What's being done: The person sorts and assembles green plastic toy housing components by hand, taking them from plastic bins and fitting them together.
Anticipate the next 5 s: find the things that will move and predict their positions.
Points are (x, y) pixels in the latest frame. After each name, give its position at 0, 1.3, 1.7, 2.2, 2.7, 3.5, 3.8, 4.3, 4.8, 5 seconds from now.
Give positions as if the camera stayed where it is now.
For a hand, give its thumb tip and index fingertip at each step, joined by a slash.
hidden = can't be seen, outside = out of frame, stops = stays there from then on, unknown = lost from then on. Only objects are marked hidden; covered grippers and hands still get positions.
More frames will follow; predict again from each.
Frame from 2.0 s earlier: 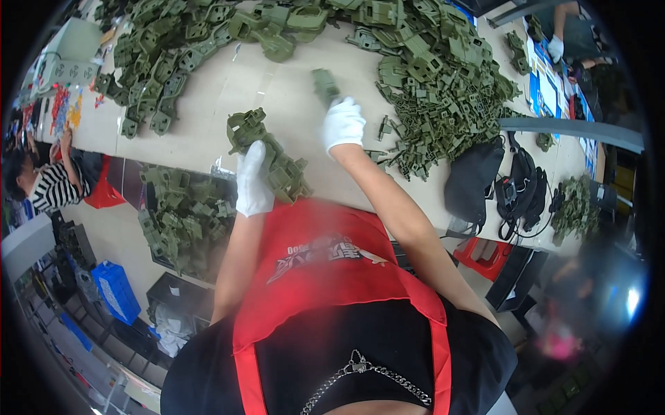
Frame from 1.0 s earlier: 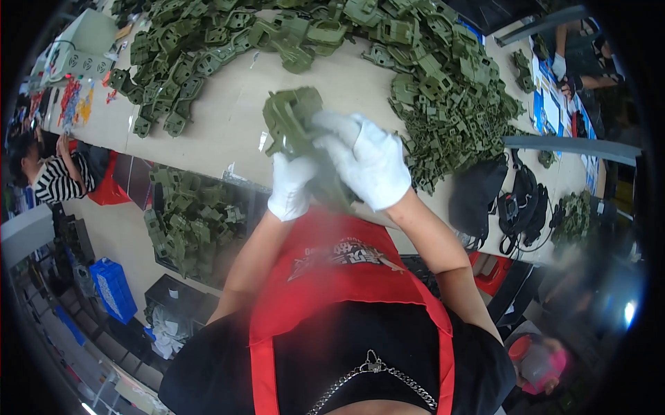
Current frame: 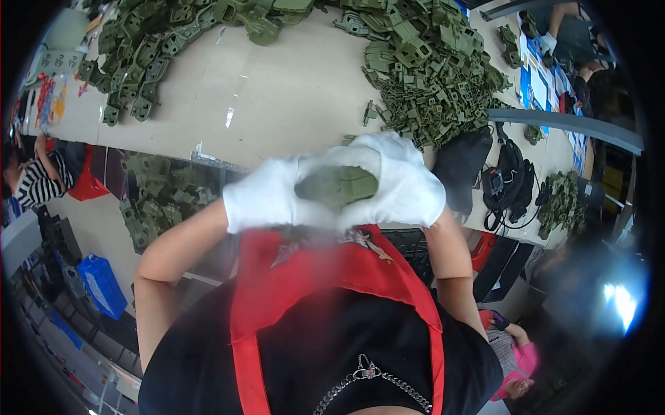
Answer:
green plastic housing half with inner fittings: (332, 191) (340, 173) (312, 186) (325, 187) (334, 153) hidden hidden hidden hidden hidden
green plastic housing cover half: (338, 181) (339, 160) (311, 178) (322, 177) (338, 144) hidden hidden hidden hidden hidden
green plastic housing half with inner fittings: hidden hidden hidden hidden hidden (441, 34) (460, 28) (327, 123) (296, 138) (313, 115)
left hand: (328, 224)/(326, 163) (312, 192)/(300, 142) (317, 200)/(309, 170) (327, 198)/(319, 163) (342, 163)/(351, 118) (363, 79)/(345, 61) (356, 83)/(344, 63) (337, 146)/(314, 123) (295, 156)/(308, 113) (322, 111)/(314, 87)
right hand: (349, 221)/(336, 157) (398, 157)/(392, 135) (306, 190)/(309, 167) (327, 187)/(325, 156) (324, 177)/(339, 146) (458, 31)/(467, 29) (464, 49)/(470, 43) (325, 142)/(348, 108) (359, 86)/(375, 79) (363, 84)/(371, 79)

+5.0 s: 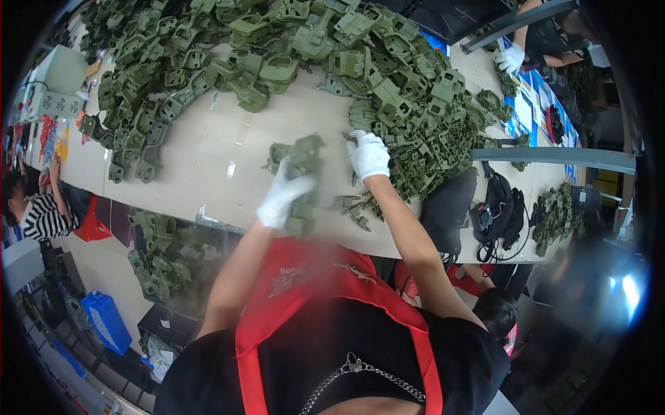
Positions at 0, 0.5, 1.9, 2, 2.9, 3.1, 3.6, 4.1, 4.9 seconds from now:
green plastic housing half with inner fittings: (303, 182) (320, 193) (293, 194) (292, 200) (298, 214) (296, 215) (291, 216) (282, 216) (265, 209)
green plastic housing cover half: (277, 160) (277, 160) (277, 160) (277, 160) (277, 160) (277, 160) (277, 160) (277, 160) (278, 215)
left hand: (310, 182)/(303, 155) (330, 194)/(319, 162) (298, 185)/(303, 173) (297, 191)/(300, 177) (300, 219)/(305, 209) (302, 221)/(305, 211) (301, 223)/(306, 219) (285, 217)/(290, 197) (232, 228)/(274, 172)
right hand: (349, 143)/(356, 137) (349, 165)/(353, 164) (344, 175)/(354, 166) (332, 217)/(331, 200) (319, 241)/(328, 240) (317, 238)/(324, 237) (315, 235)/(322, 236) (312, 241)/(309, 228) (288, 206)/(284, 187)

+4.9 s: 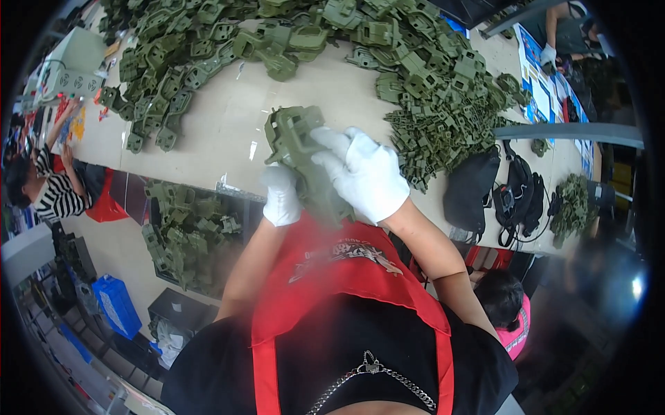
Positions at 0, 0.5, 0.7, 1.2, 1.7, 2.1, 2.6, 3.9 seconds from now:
green plastic housing half with inner fittings: (296, 166) (303, 142) (305, 145) (350, 211) (362, 215) (363, 221) (345, 208) (356, 211)
green plastic housing cover half: (314, 164) (313, 132) (317, 133) (356, 200) (370, 202) (368, 207) (354, 192) (350, 199)
left hand: (263, 176)/(306, 131) (308, 134)/(305, 106) (308, 129)/(309, 99) (345, 224)/(343, 178) (366, 238)/(354, 200) (371, 244)/(349, 190) (363, 223)/(355, 197) (351, 219)/(348, 183)
right hand: (322, 160)/(320, 139) (332, 127)/(328, 104) (337, 177)/(347, 137) (362, 235)/(353, 189) (375, 228)/(371, 178) (374, 236)/(367, 186) (353, 205)/(358, 173) (356, 206)/(354, 176)

